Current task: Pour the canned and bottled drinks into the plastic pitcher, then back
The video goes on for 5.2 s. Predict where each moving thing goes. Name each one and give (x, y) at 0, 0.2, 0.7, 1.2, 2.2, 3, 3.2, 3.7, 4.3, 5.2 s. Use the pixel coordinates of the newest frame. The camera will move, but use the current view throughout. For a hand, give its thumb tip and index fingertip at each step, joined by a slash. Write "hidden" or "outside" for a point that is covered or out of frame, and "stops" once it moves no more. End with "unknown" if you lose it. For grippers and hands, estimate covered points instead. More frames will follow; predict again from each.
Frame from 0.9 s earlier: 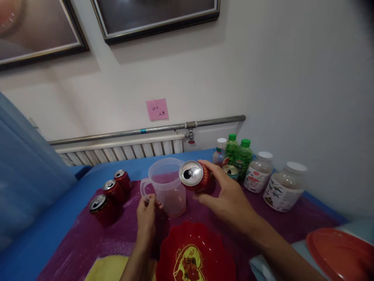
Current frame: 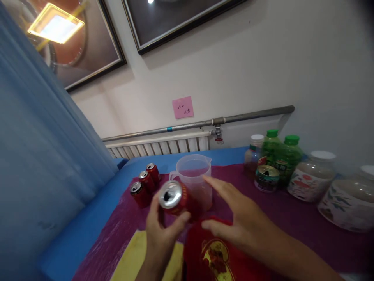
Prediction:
clear plastic pitcher: (195, 181) (195, 181) (195, 181) (195, 181) (196, 183) (198, 193) (201, 193) (202, 192) (201, 192) (203, 195)
red soda can: (176, 199) (132, 205) (132, 206) stops
green and white drink can: (266, 179) (266, 179) (266, 179) (269, 178) (258, 172) (236, 168) (232, 170) (227, 173) (223, 179) (224, 186)
left hand: (181, 209)/(165, 189) (138, 202)/(126, 199) unknown
right hand: (210, 210)/(203, 175) (239, 171)/(242, 149) (279, 160)/(282, 148) (261, 179)/(269, 171) (252, 173)/(260, 164) (241, 179)/(235, 152) (239, 179)/(228, 158) (236, 179)/(221, 165) (234, 183)/(215, 170) (239, 193)/(215, 175)

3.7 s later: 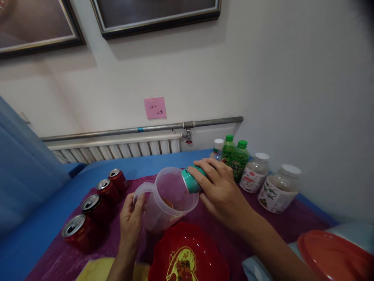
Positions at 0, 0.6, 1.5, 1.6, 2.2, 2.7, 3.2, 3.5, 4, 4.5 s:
green and white drink can: (194, 179) (190, 184) (191, 192) (192, 191) (193, 188) (191, 188) (191, 185) (188, 184) (190, 184) (188, 189)
right hand: (202, 183)/(189, 169) (200, 188)/(183, 176) (204, 197)/(183, 181) (205, 198)/(185, 177) (198, 196)/(190, 180) (206, 197)/(188, 187) (194, 193)/(191, 175) (189, 191)/(192, 173) (190, 185)/(196, 171) (194, 201)/(186, 187)

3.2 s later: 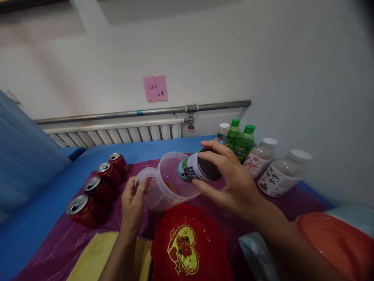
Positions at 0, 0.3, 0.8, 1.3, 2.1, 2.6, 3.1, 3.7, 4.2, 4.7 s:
clear plastic pitcher: (171, 183) (170, 183) (170, 183) (169, 183) (166, 185) (168, 182) (173, 178) (170, 178) (169, 172) (169, 172)
green and white drink can: (198, 167) (195, 166) (197, 166) (195, 171) (188, 171) (196, 166) (195, 164) (198, 153) (194, 163) (161, 206)
left hand: (145, 179)/(145, 183) (145, 178)/(145, 184) (145, 179)/(145, 184) (145, 179)/(145, 185) (144, 179)/(144, 186) (140, 179)/(140, 185) (151, 178)/(153, 181) (148, 177)/(151, 179) (149, 184)/(133, 170) (155, 227)/(128, 189)
right hand: (200, 176)/(197, 157) (194, 173)/(198, 156) (195, 168)/(203, 153) (200, 184)/(192, 169) (191, 180)/(198, 163) (197, 175)/(202, 163) (196, 174)/(203, 162) (206, 159)/(220, 145) (214, 152)/(207, 153) (185, 184)/(175, 183)

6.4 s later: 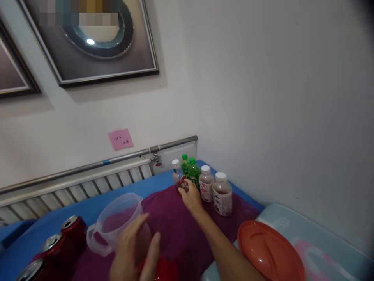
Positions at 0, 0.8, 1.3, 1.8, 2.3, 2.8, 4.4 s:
clear bottle with red and white label: (180, 178) (187, 178) (173, 174) (160, 187) (162, 187) (163, 187) (170, 182)
small white bottle cap: (175, 162) (180, 162) (154, 151) (130, 171) (113, 237) outside outside
left hand: (151, 234)/(144, 217) (180, 165)/(174, 158) (160, 152)/(147, 145) (134, 168)/(128, 164) (81, 202)/(81, 203) outside unknown
right hand: (180, 188)/(181, 179) (185, 185)/(183, 179) (177, 186)/(177, 175) (170, 185)/(163, 186) (174, 183)/(171, 184) (176, 183)/(172, 183) (175, 176)/(180, 163)

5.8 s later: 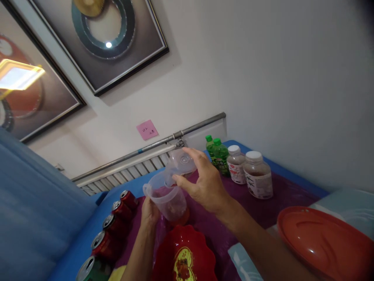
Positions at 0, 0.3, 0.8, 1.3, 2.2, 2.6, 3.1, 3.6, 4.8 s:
clear bottle with red and white label: (182, 162) (183, 164) (185, 168) (185, 169) (173, 178) (174, 179) (163, 184) (133, 203) (136, 196)
small white bottle cap: (144, 253) (144, 253) (146, 249) (141, 237) (136, 188) (134, 188) (125, 194) (69, 219) hidden
right hand: (178, 173)/(181, 148) (182, 169)/(188, 143) (196, 159)/(197, 152) (199, 160)/(198, 159) (189, 167)/(188, 165) (189, 168)/(187, 165) (181, 172)/(181, 165) (159, 192)/(160, 179) (171, 186)/(171, 178)

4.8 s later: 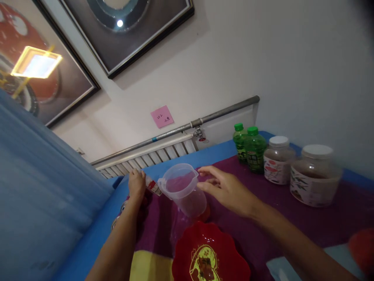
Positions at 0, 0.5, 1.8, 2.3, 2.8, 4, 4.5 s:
tea bottle with green leaf label: (314, 178) (314, 178) (309, 185) (240, 198) (191, 219) (188, 217) (206, 196)
wide white bottle cap: (317, 151) (317, 151) hidden (254, 162) (177, 181) (135, 218) hidden
right hand: (198, 182)/(195, 172) (197, 187)/(193, 177) (293, 156)/(281, 146) (249, 176)/(230, 149) (191, 234)/(184, 171) (197, 243)/(177, 196) (206, 206)/(193, 169)

